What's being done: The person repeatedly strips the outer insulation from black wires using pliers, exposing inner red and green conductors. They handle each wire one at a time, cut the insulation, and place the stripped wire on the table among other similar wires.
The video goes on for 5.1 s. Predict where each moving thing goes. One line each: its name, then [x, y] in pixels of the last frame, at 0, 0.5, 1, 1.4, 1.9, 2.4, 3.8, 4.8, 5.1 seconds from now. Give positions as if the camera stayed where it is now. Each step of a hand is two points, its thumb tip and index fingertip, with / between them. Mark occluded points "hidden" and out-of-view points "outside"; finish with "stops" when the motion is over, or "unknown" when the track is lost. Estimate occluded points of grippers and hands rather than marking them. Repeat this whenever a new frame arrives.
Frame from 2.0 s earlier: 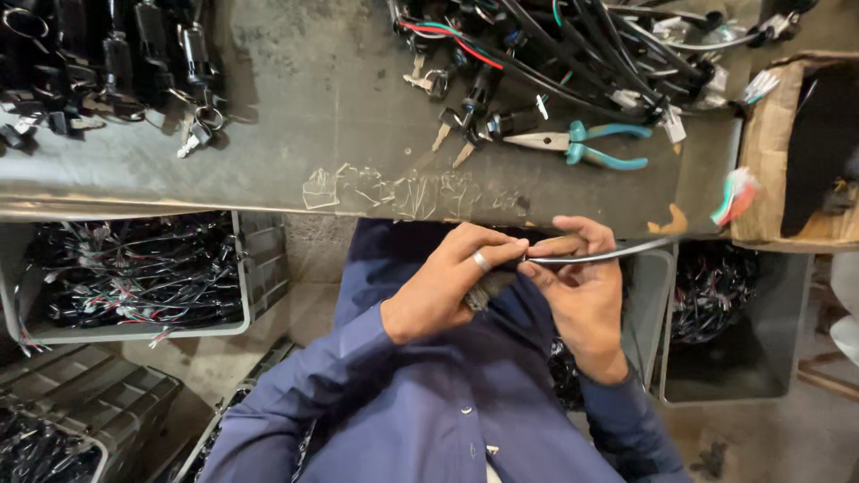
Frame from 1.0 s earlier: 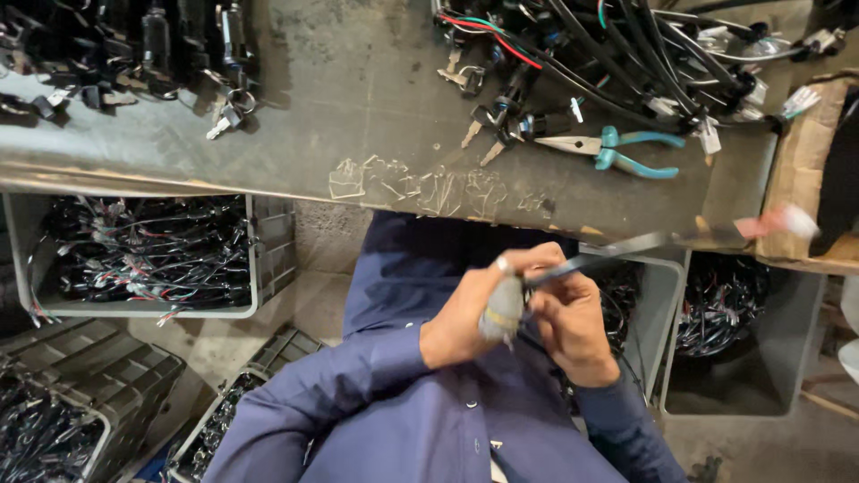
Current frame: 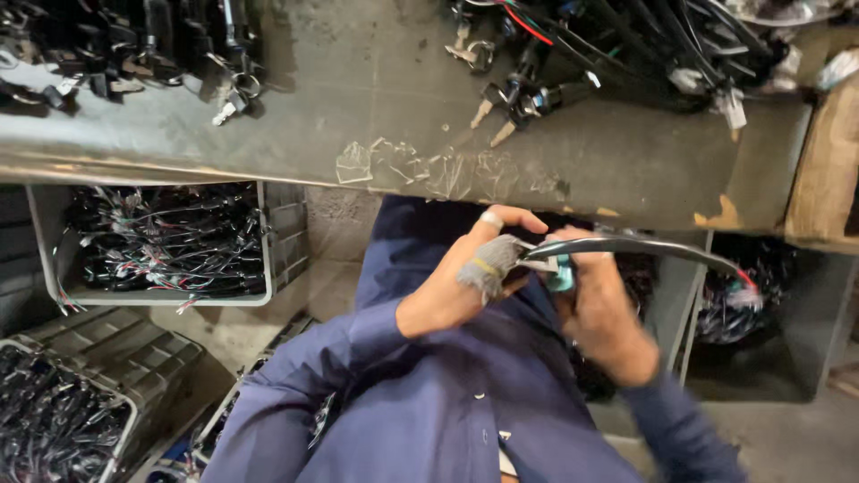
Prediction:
teal-handled needle-nose pliers: [557, 272] [570, 249] [546, 257] [541, 263] [530, 262] [596, 158] [680, 149] stops
key switch with black cable: [564, 247] [547, 189] [534, 198] [535, 192] [534, 198] hidden outside stops
key switch with black cable: hidden hidden hidden hidden hidden hidden hidden [528, 60] [586, 243]
left hand: [518, 243]/[533, 220] [510, 265]/[519, 215] [503, 251]/[498, 233] [479, 250]/[481, 219] [486, 261]/[491, 219] [382, 75]/[381, 5] [433, 101]/[457, 65] [496, 152]/[513, 106] [541, 280]/[548, 263]
right hand: [549, 279]/[550, 253] [582, 274]/[568, 220] [563, 278]/[547, 240] [545, 272]/[546, 247] [533, 274]/[532, 254] [589, 200]/[618, 152] [658, 9]/outside [566, 143]/[572, 119] outside/[849, 110]

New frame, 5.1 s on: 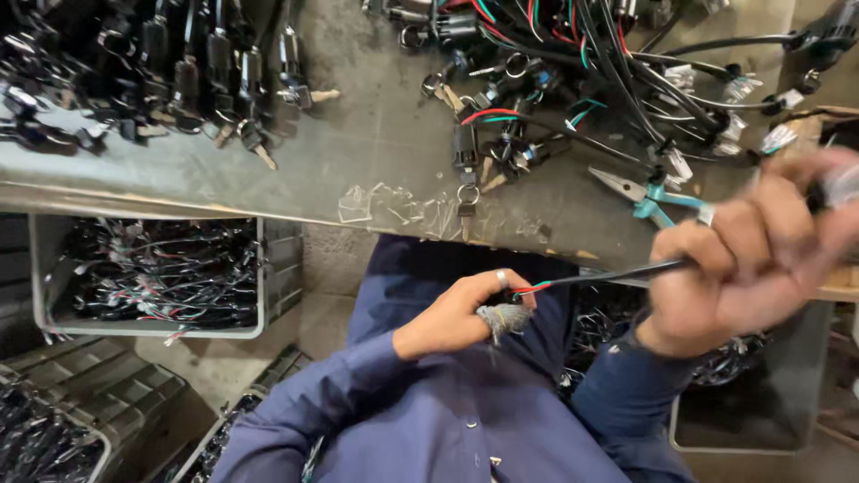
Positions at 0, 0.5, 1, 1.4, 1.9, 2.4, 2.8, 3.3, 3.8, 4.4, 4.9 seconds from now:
teal-handled needle-nose pliers: [651, 200] [651, 200] [651, 200] [651, 200] [651, 200] [651, 200] [651, 200] [651, 200] [651, 200] [545, 301] [541, 306]
key switch with black cable: [570, 280] [584, 301] [565, 267] [562, 251] [552, 275] [562, 282] [548, 231] [552, 252] [573, 263] [565, 258] [545, 277]
left hand: [530, 315]/[537, 299] [535, 318]/[545, 299] [508, 297]/[516, 269] [507, 282]/[512, 261] [507, 289]/[514, 257] [506, 311]/[527, 277] [502, 256]/[504, 246] [518, 285]/[524, 242] [538, 289]/[530, 252] [514, 271]/[525, 248] [500, 281]/[510, 256]
right hand: [824, 194]/[781, 173] outside/[800, 241] [728, 243]/[663, 253] [634, 235]/[595, 215] [543, 287]/[549, 272] [526, 280]/[551, 240] [522, 294]/[520, 258] [518, 308]/[517, 278] [578, 269]/[589, 255] [540, 337]/[541, 286] [534, 328]/[532, 278]

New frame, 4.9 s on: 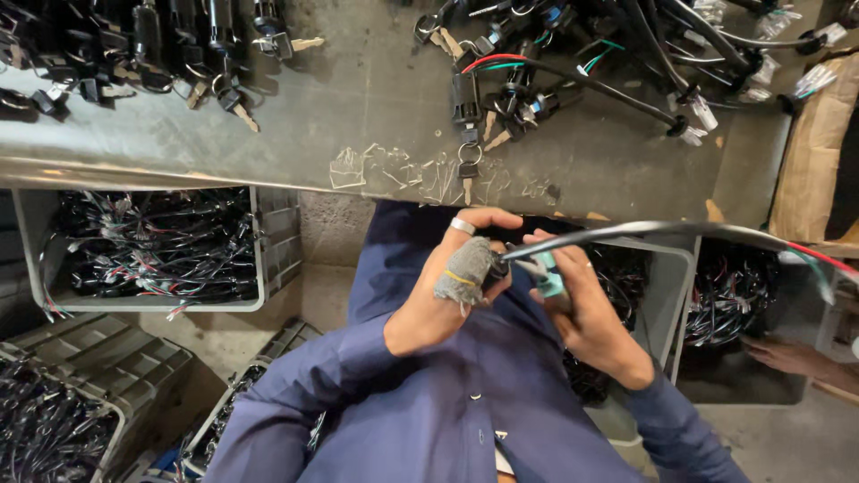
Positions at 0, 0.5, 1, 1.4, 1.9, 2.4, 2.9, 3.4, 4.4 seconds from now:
teal-handled needle-nose pliers: [549, 275] [557, 262] [537, 263] [534, 264] [528, 269] [517, 267] [524, 266] [601, 165] [621, 126]
key switch with black cable: [553, 244] [558, 259] [529, 194] [529, 191] [532, 190] [529, 191] [537, 213] [266, 26] [221, 20]
key switch with black cable: [507, 60] [507, 60] [507, 60] [507, 60] [507, 60] [507, 60] [507, 60] [507, 60] [589, 247]
left hand: [504, 249]/[515, 222] [505, 282]/[515, 235] [497, 253]/[491, 238] [475, 262]/[478, 229] [463, 258]/[469, 217] [462, 262]/[470, 220] [489, 285]/[492, 210] [332, 91]/[303, 18] [544, 296]/[558, 253]
right hand: [539, 297]/[538, 245] [559, 274]/[548, 234] [559, 275]/[544, 238] [541, 276]/[534, 251] [526, 291]/[524, 258] [508, 285]/[513, 259] [516, 267]/[513, 254] [588, 209]/[615, 170] outside/[793, 237]

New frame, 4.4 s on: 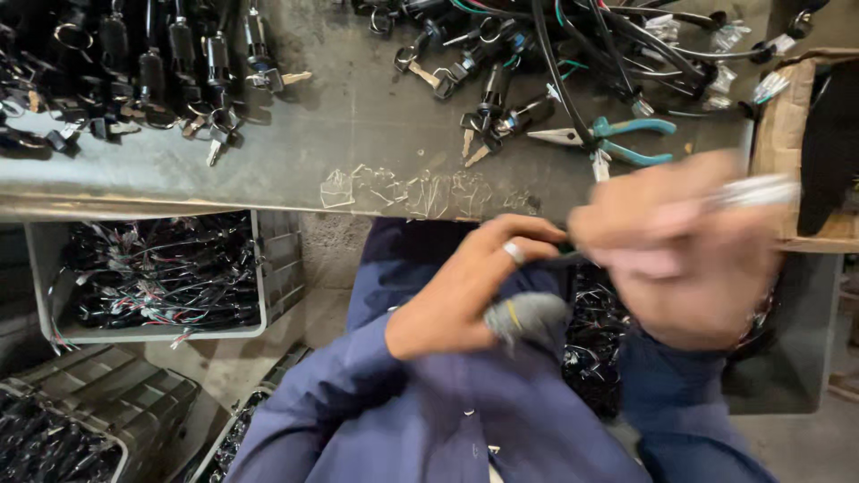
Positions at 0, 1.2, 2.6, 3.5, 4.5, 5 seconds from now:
teal-handled needle-nose pliers: [597, 138] [597, 138] [597, 138] [523, 286] [520, 269] [514, 274]
key switch with black cable: [570, 255] [556, 254] [557, 261] [529, 232] [505, 215] [503, 211]
left hand: [532, 305]/[543, 262] [507, 280]/[509, 244] [517, 272]/[522, 253] [499, 270]/[503, 232] [485, 271]/[480, 255] [462, 270]/[462, 240]
right hand: [812, 204]/[749, 235] [518, 271]/[546, 240] [525, 296]/[512, 262] [525, 318]/[521, 273] [546, 289]/[523, 255] [523, 287]/[520, 266]

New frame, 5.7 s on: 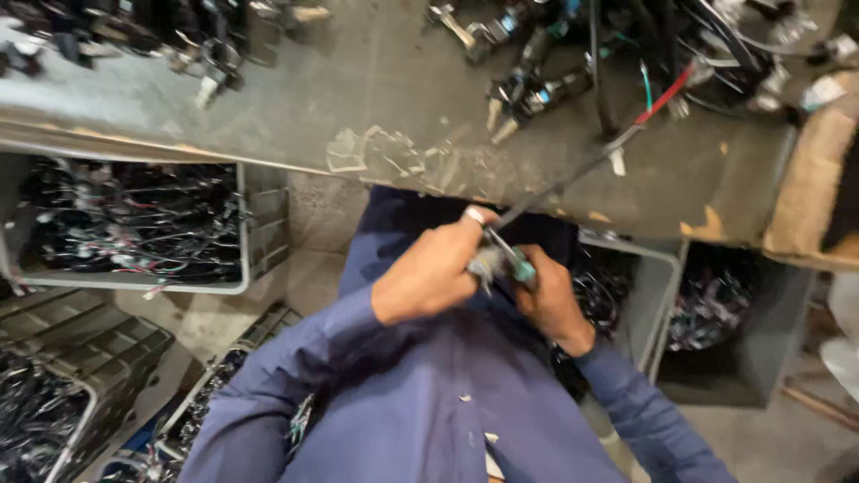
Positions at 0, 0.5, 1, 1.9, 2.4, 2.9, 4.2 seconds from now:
teal-handled needle-nose pliers: [521, 270] [584, 238] [656, 129] stops
key switch with black cable: [540, 197] [317, 141] outside stops
key switch with black cable: hidden hidden hidden [530, 167] [526, 174] [620, 156] [606, 245]
left hand: [487, 258]/[495, 220] [360, 190]/[333, 125] unknown
right hand: [516, 276]/[515, 249] [561, 229]/[575, 204] [633, 179]/[646, 154] [642, 5]/[615, 11] [582, 11]/[553, 20] [648, 120]/[602, 116] [612, 254]/[604, 235]

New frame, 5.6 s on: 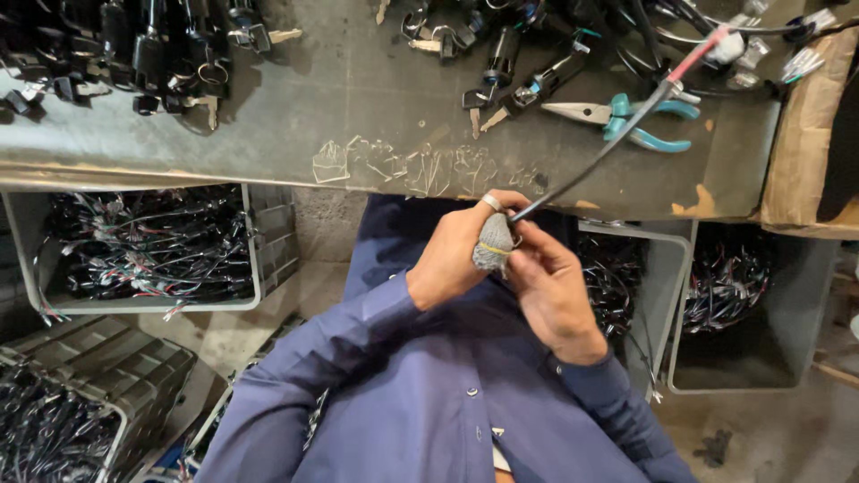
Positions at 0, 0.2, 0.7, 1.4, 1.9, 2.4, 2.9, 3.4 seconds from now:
teal-handled needle-nose pliers: [617, 118] [617, 118] [617, 118] [534, 267] [556, 241] [535, 240] [526, 257] [521, 256]
key switch with black cable: [553, 196] [570, 237] [592, 241] [561, 206] [541, 207] [509, 179] [519, 184] [521, 194]
left hand: [518, 240]/[522, 200] [548, 266]/[553, 225] [537, 228]/[542, 198] [517, 243]/[531, 200] [502, 264]/[515, 217] [495, 242]/[490, 224] [466, 243]/[466, 213] [481, 255]/[481, 215]
right hand: [519, 259]/[518, 222] [535, 274]/[532, 247] [533, 261]/[539, 218] [525, 292]/[533, 251] [569, 266]/[557, 214] [553, 270]/[538, 230] [532, 267]/[536, 245] [519, 258]/[515, 233]

